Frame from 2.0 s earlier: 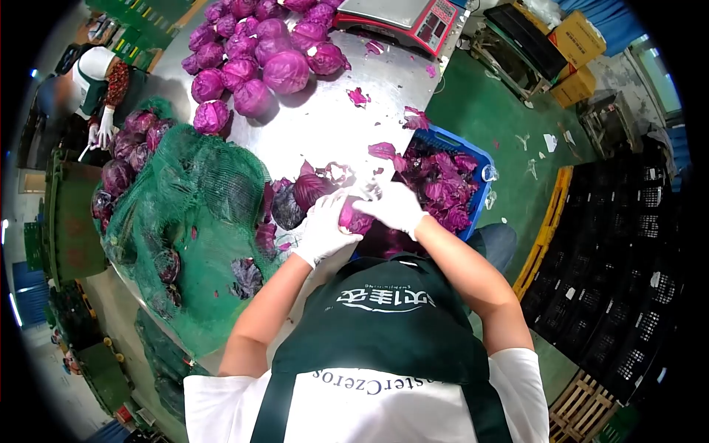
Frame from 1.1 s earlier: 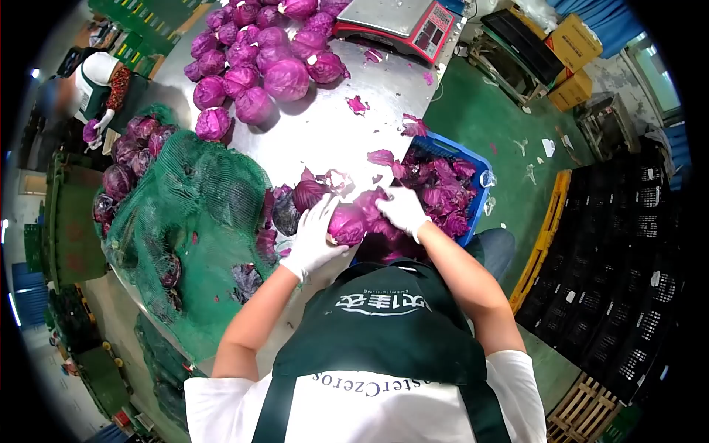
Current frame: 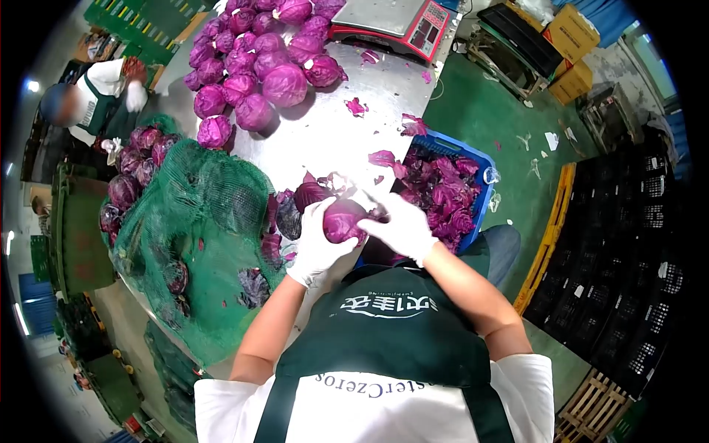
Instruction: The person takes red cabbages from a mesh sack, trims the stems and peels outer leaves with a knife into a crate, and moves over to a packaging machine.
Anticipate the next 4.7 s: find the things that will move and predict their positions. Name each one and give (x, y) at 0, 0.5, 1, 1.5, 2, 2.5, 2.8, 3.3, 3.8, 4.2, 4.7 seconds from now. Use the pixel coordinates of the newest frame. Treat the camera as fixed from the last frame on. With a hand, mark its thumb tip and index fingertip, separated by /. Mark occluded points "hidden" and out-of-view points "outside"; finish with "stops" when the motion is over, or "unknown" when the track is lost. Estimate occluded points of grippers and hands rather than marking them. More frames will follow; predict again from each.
red cabbage: (343, 221) (344, 224) (344, 237) (338, 250) (330, 228) (353, 243) (337, 231) (311, 217) (332, 219) (343, 228) (355, 225)
knife: (369, 206) (368, 206) (407, 186) (366, 219) (375, 228) (353, 238) (404, 224) (421, 211) (371, 204) (352, 211) (372, 195)
left hand: (355, 243)/(332, 200) (354, 246)/(333, 200) (350, 262)/(332, 211) (315, 227)/(340, 222) (311, 215)/(316, 206) (345, 228)/(346, 217) (315, 214)/(337, 217) (304, 214)/(333, 210) (299, 209)/(342, 205) (322, 213)/(355, 211) (332, 215)/(360, 214)
right hand: (364, 224)/(371, 198) (359, 226)/(367, 211) (405, 196)/(409, 189) (366, 257)/(360, 232) (375, 245)/(371, 216) (370, 260)/(371, 243) (398, 233)/(398, 218) (416, 221)/(420, 201) (367, 230)/(364, 209) (348, 229)/(355, 198) (376, 203)/(373, 196)

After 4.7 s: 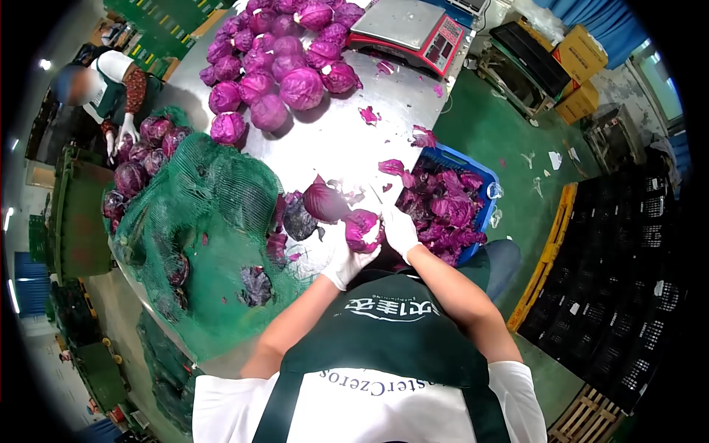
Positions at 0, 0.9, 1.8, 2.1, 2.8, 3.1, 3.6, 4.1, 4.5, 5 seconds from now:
red cabbage: (362, 230) (354, 230) (335, 207) (293, 99) hidden hidden hidden hidden hidden hidden
red cabbage: (176, 268) (176, 268) (176, 268) (176, 268) (176, 268) (176, 268) (172, 269) (209, 255) (344, 224) (370, 203)
knife: (380, 202) (419, 203) (406, 209) (395, 211) hidden hidden hidden hidden (371, 228) (395, 215)
green mesh sack: (201, 233) (201, 233) (201, 233) (201, 233) (201, 233) (206, 252) (202, 236) stops
left hand: (341, 218)/(368, 220) (329, 218)/(357, 220) (308, 193)/(342, 192) (264, 113)/(300, 110) (238, 356)/(234, 269) (199, 230)/(196, 232) (176, 273)/(164, 256) (224, 260)/(200, 249) (359, 242)/(324, 209) (381, 224)/(356, 192)
right hand: (383, 210)/(381, 203) (416, 212)/(430, 195) (397, 238)/(406, 212) (387, 240)/(390, 221) (400, 194)/(403, 178) (439, 217)/(438, 217) (388, 255)/(390, 249) (402, 244)/(401, 235) (379, 248)/(374, 223) (396, 230)/(398, 224)

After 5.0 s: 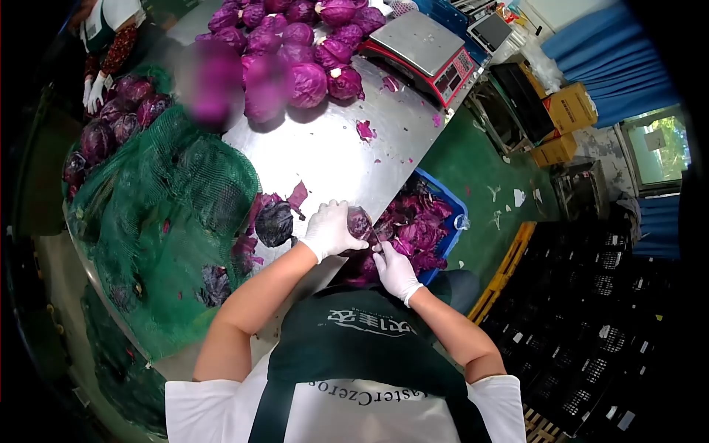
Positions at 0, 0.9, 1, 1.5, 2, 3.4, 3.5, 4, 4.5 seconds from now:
red cabbage: (354, 224) (318, 254) (326, 254) (340, 249) (336, 241) (339, 238) (336, 238) (343, 230) (348, 232)
knife: (377, 239) (345, 220) (362, 204) (413, 198) (348, 216) (366, 215) (377, 211) (368, 228) (370, 212)
left hand: (363, 248)/(341, 210) (329, 262)/(311, 231) (334, 265)/(318, 233) (340, 253)/(337, 229) (334, 239)/(330, 221) (348, 243)/(326, 220) (341, 242)/(323, 221) (337, 216)/(329, 207) (349, 222)/(347, 215)
right hand: (375, 254)/(378, 249) (342, 242)/(346, 230) (353, 230)/(354, 221) (394, 212)/(396, 213) (351, 231)/(351, 226) (362, 235)/(362, 227) (369, 228)/(372, 230) (365, 242)/(371, 221) (364, 214)/(372, 215)

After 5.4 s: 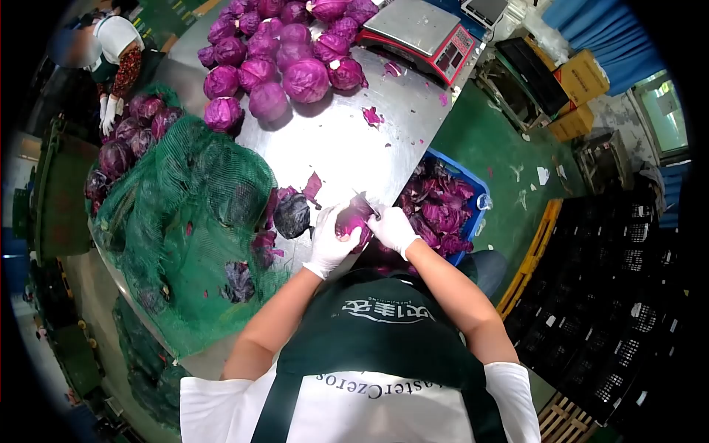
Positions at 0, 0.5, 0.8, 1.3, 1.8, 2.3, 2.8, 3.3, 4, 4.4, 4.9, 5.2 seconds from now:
red cabbage: (352, 227) (343, 220) (345, 223) (331, 232) (329, 233) (338, 231) (349, 231) (357, 233) (349, 245) (346, 252) (337, 245) (338, 242)
knife: (372, 207) (364, 216) (381, 217) (372, 235) (377, 223) (376, 217) (363, 217) (377, 205) (381, 227) (357, 214) (393, 202) (384, 213)
left hand: (354, 228)/(343, 204) (336, 214)/(329, 202) (341, 218)/(332, 205) (319, 230)/(305, 211) (328, 234)/(307, 217) (347, 254)/(323, 210) (364, 248)/(336, 212) (365, 251)/(348, 214) (355, 263)/(333, 226) (349, 274)/(335, 233) (342, 266)/(323, 228) (342, 260)/(327, 220)
right hand: (369, 217)/(372, 214) (344, 233)/(363, 208) (377, 225)/(380, 214) (348, 224)/(354, 227) (382, 225)/(382, 223) (373, 222)/(374, 217) (361, 233)/(371, 213) (372, 211)/(381, 214) (378, 235)/(387, 227) (355, 245)/(360, 239) (392, 226)/(399, 221) (383, 215)/(387, 208)

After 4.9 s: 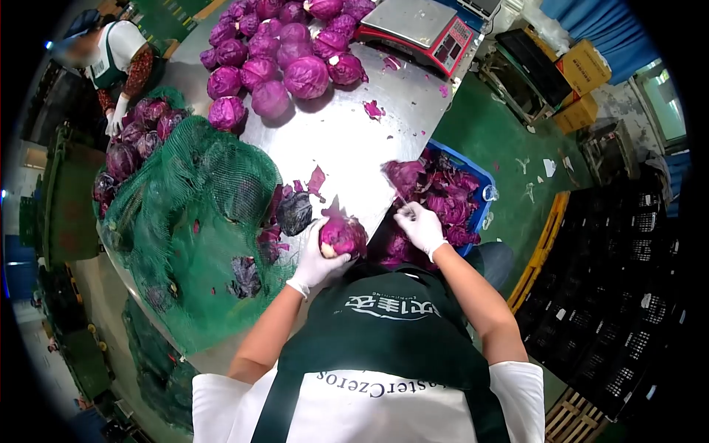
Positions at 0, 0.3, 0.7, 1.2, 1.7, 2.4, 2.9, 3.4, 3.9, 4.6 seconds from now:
knife: (397, 193) (388, 204) (354, 204) (341, 206) (341, 210) (393, 173) (348, 224) (369, 209) (373, 209) (372, 202)
left hand: (347, 258)/(326, 220) (346, 251)/(331, 212) (337, 238)/(326, 208) (343, 242)/(328, 210) (338, 238)/(329, 207) (346, 254)/(341, 211) (352, 261)/(336, 222) (346, 226)/(327, 206) (346, 224)/(327, 205) (344, 220)/(328, 204)
right hand: (396, 217)/(403, 212) (387, 206)/(391, 199) (352, 232)/(358, 220) (358, 220)/(362, 216) (361, 219)/(359, 212) (390, 191)/(393, 190) (347, 237)/(351, 228) (356, 229)/(361, 218) (361, 217)/(364, 213) (375, 202)/(378, 200)

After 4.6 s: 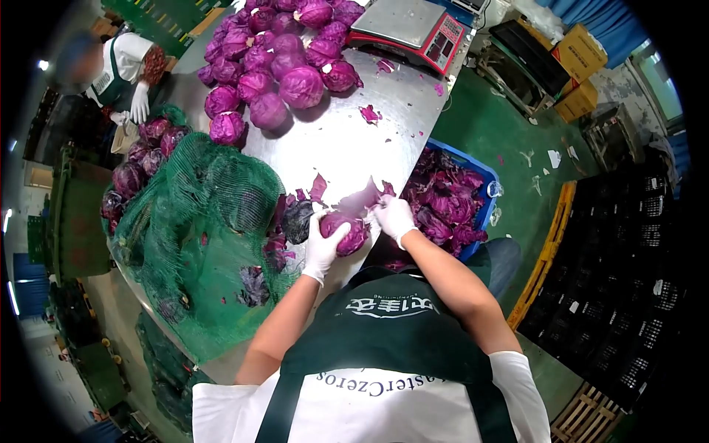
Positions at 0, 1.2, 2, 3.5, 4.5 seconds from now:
red cabbage: (343, 231) (338, 228) (336, 229) (348, 249) (340, 244)
knife: (374, 206) (369, 212) (398, 215) (369, 213) (412, 186)
left hand: (346, 226)/(329, 211) (327, 222)/(317, 223) (312, 220)/(321, 217) (358, 254)/(326, 209) (320, 251)/(315, 192)
right hand: (377, 205)/(380, 204) (358, 230)/(361, 227) (394, 225)/(397, 221) (379, 227)/(378, 221) (394, 215)/(395, 187)

